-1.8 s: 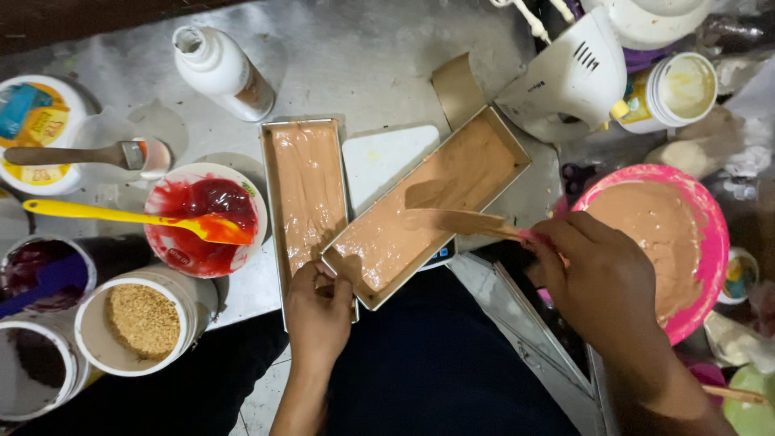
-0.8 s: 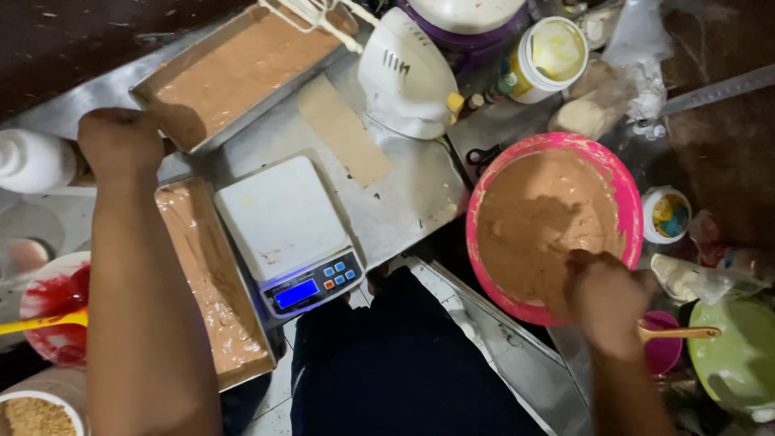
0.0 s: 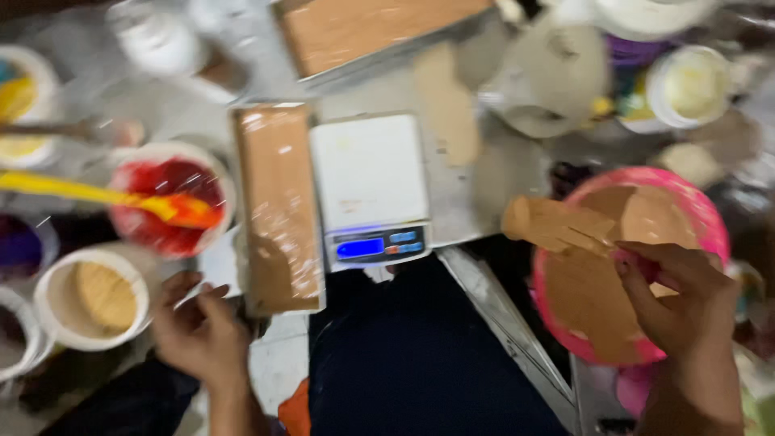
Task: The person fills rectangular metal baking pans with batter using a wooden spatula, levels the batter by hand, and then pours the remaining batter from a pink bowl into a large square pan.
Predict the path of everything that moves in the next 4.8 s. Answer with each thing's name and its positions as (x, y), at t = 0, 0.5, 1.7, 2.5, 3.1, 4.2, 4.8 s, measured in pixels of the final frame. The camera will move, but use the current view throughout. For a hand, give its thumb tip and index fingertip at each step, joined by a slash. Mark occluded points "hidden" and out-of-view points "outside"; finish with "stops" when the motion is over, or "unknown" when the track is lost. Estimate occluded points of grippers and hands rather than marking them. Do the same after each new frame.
batter-coated spatula with pink handle: (575, 233) (286, 257) (273, 229) (280, 198) (265, 161) (260, 149) (232, 153)
left hand: (199, 288)/(185, 282) (205, 361)/(198, 356) (264, 366)/(267, 360) (283, 366)/(283, 360) (279, 366)/(285, 363) (283, 361)/(287, 357) (293, 366)/(292, 349)
right hand: (617, 264)/(617, 251) (341, 253)/(323, 248) (321, 221)/(319, 228) (298, 190)/(327, 197) (317, 150)/(315, 171) (328, 167)/(314, 166) (291, 169)/(274, 158)

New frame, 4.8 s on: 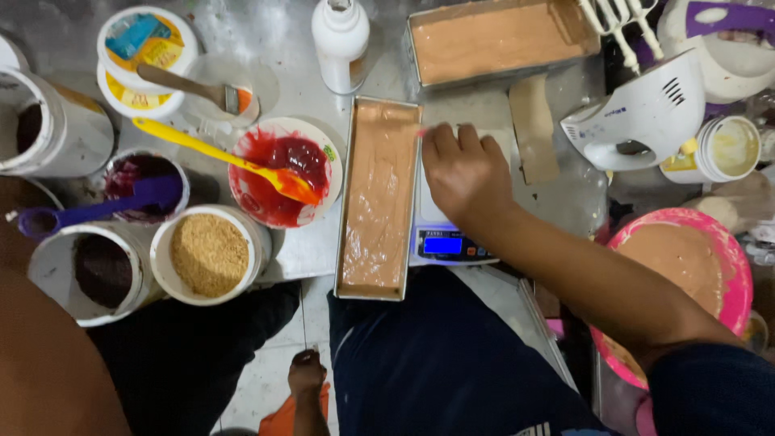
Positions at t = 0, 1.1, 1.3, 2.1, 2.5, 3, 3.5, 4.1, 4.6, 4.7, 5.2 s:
rectangular metal loaf pan: (379, 199) (387, 192) (388, 204) (381, 218) (383, 233) (377, 231) (384, 233) (397, 233) (425, 271) (457, 244) (522, 62)
batter-coated spatula with pink handle: (406, 128) (418, 264) (417, 280) (467, 311) (435, 284) (439, 315) (412, 322) (428, 339) (587, 351) (623, 346) (666, 379)
left hand: (316, 365)/(316, 347) (344, 286)/(345, 280) (341, 295)/(342, 288) (343, 297)/(340, 287) (351, 322)/(338, 310) (351, 322)/(343, 305) (317, 327)/(344, 305) (359, 318)/(353, 304) (373, 356)/(367, 334) (390, 327)/(384, 310) (422, 100)/(425, 102)
right hand: (457, 150)/(442, 139) (473, 272)/(445, 254) (470, 293)/(440, 275) (488, 329)/(493, 320) (480, 305)/(474, 316) (489, 333)/(491, 337) (456, 350)/(455, 344) (483, 367)/(475, 352) (647, 404)/(641, 391) (676, 406)/(672, 392) outside/(700, 432)

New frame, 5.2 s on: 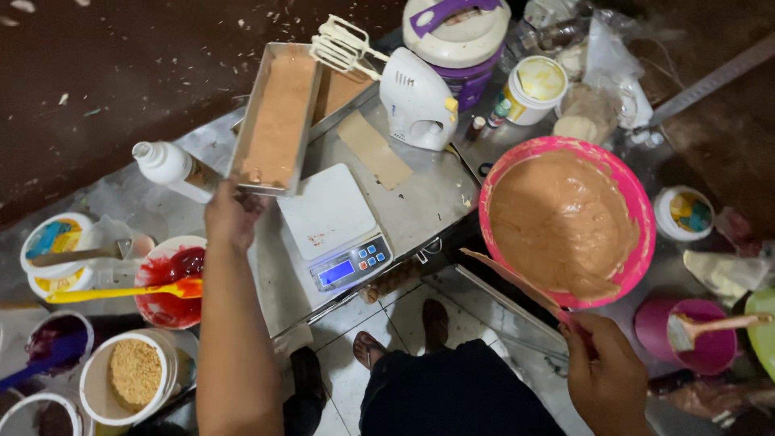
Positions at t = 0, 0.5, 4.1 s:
rectangular metal loaf pan: (277, 119) (261, 115) (261, 115)
batter-coated spatula with pink handle: (523, 287) (516, 299) (685, 301)
large pink mixing bowl: (567, 222) (567, 222) (431, 268)
large square lined baking pan: hidden outside (643, 271)
left hand: (232, 179)/(243, 179) (289, 239)/(270, 220) (368, 324)/(356, 303)
right hand: (569, 329)/(570, 319) (547, 358)/(548, 341) (630, 298)/(638, 311)

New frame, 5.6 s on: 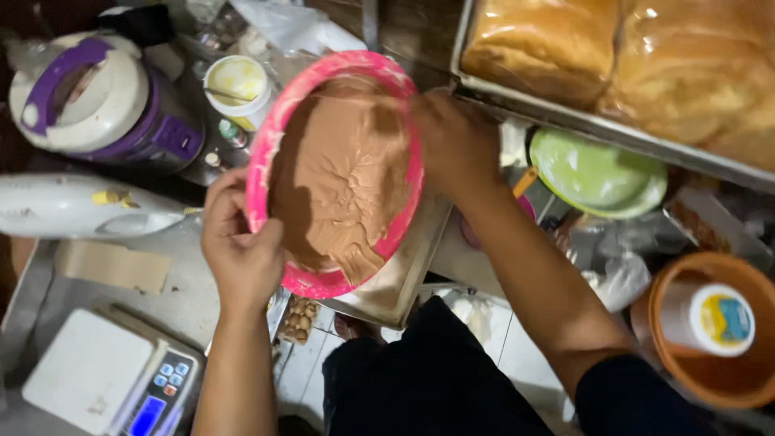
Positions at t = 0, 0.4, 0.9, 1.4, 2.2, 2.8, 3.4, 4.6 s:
batter-coated spatula with pink handle: (394, 107) (398, 123) (404, 143) (404, 153) hidden hidden (378, 216) (401, 170)
large pink mixing bowl: (335, 173) (358, 172) (359, 146) (367, 140) (378, 170) (361, 183) (350, 165) (352, 183)
left hand: (268, 226)/(257, 224) (316, 227)/(316, 227) (317, 218)/(335, 220) (357, 216)/(359, 232) (383, 260)/(384, 275) (364, 274)/(359, 292) (336, 251)/(345, 274) (350, 254)/(354, 272)
right hand: (406, 132)/(402, 100) (400, 142)/(392, 133) (430, 140)/(411, 130) (430, 171)/(409, 159) (455, 172)/(448, 142) (419, 166)/(412, 167) (400, 244)/(384, 241) (432, 186)/(422, 157)

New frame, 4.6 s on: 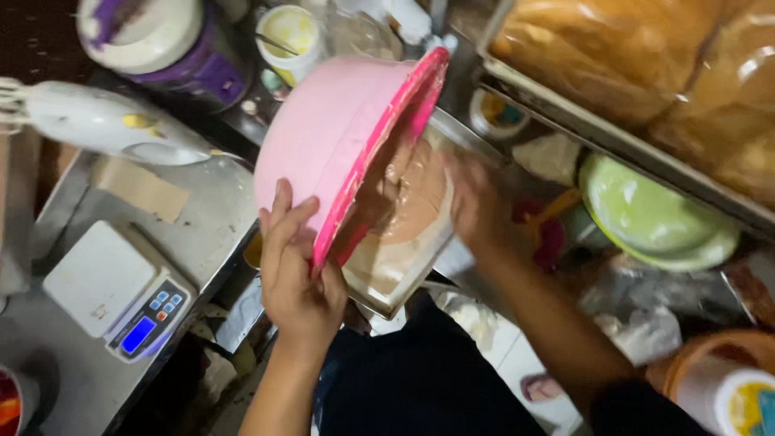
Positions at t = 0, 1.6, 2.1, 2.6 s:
large pink mixing bowl: (348, 155) (351, 164) (337, 165) (315, 180)
left hand: (327, 230)/(329, 249) (320, 268)/(314, 300) (299, 275)/(295, 310) (287, 293)/(277, 326)
right hand: (447, 180)/(443, 146) (474, 178)/(467, 177) (491, 197)/(476, 162) (476, 168)/(471, 166)

